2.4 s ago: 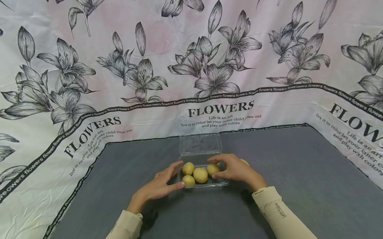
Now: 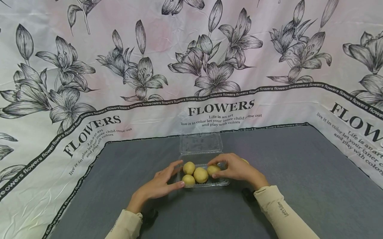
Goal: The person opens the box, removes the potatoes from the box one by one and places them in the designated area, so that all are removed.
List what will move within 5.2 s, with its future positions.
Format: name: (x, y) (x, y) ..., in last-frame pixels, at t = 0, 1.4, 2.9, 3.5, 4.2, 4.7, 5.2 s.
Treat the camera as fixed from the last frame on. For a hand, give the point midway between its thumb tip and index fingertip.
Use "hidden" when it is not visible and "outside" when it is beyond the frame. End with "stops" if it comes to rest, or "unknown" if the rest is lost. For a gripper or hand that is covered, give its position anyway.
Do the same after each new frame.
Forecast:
small yellow potato: (214, 171) (221, 160) (234, 154) (238, 153) (245, 151) (249, 152) (252, 154)
right hand: (213, 170) (220, 160) (233, 154) (237, 152) (244, 150) (248, 151) (251, 152)

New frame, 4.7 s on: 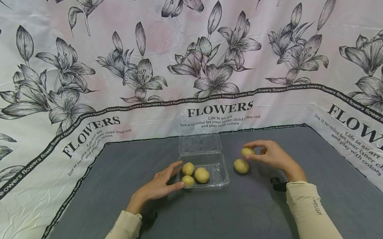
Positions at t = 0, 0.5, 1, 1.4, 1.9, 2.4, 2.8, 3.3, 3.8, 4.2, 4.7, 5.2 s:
small yellow potato: (248, 153) (251, 155) (251, 158) (253, 160) (253, 162) stops
right hand: (247, 152) (250, 153) (251, 155) (252, 158) (252, 160) (252, 160) (251, 160) (251, 159) (251, 158) (250, 156) (245, 156) (238, 157)

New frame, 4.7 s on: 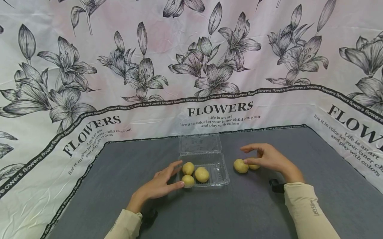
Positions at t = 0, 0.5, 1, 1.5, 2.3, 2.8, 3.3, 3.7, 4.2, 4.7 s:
right hand: (245, 155) (238, 156) (236, 156) (231, 156) (221, 161) (215, 166) (210, 170) (208, 173) (206, 174) (204, 172)

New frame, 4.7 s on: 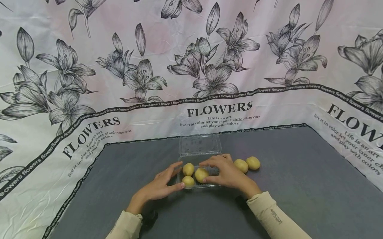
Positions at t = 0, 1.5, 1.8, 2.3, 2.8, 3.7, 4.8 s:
large yellow potato: (202, 175) (202, 175) (202, 175) (202, 175) (201, 175) (203, 170) (205, 164)
right hand: (204, 172) (201, 174) (200, 174) (200, 174) (200, 174) (201, 169) (204, 164)

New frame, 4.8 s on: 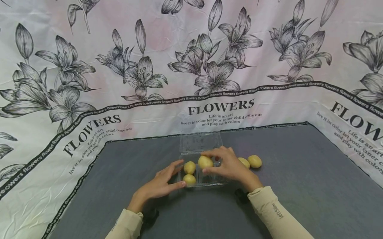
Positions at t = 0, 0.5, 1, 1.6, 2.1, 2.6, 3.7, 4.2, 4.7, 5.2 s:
large yellow potato: (206, 163) (208, 161) (209, 160) (210, 159) (214, 158) (221, 156) (239, 153) (245, 152) (253, 151) (258, 150)
right hand: (205, 163) (207, 162) (208, 160) (209, 160) (214, 158) (220, 157) (238, 153) (244, 151) (251, 151) (256, 150)

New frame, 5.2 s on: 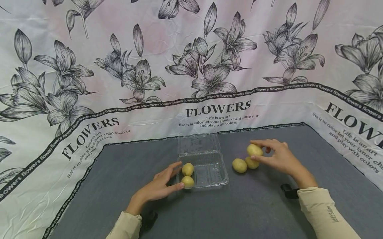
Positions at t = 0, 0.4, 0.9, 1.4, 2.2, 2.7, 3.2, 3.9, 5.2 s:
large yellow potato: (255, 151) (258, 150) (262, 150) (265, 153) (266, 158) (266, 160) stops
right hand: (252, 150) (256, 149) (260, 149) (263, 151) (264, 155) (263, 158) (263, 159) (263, 159) (264, 155)

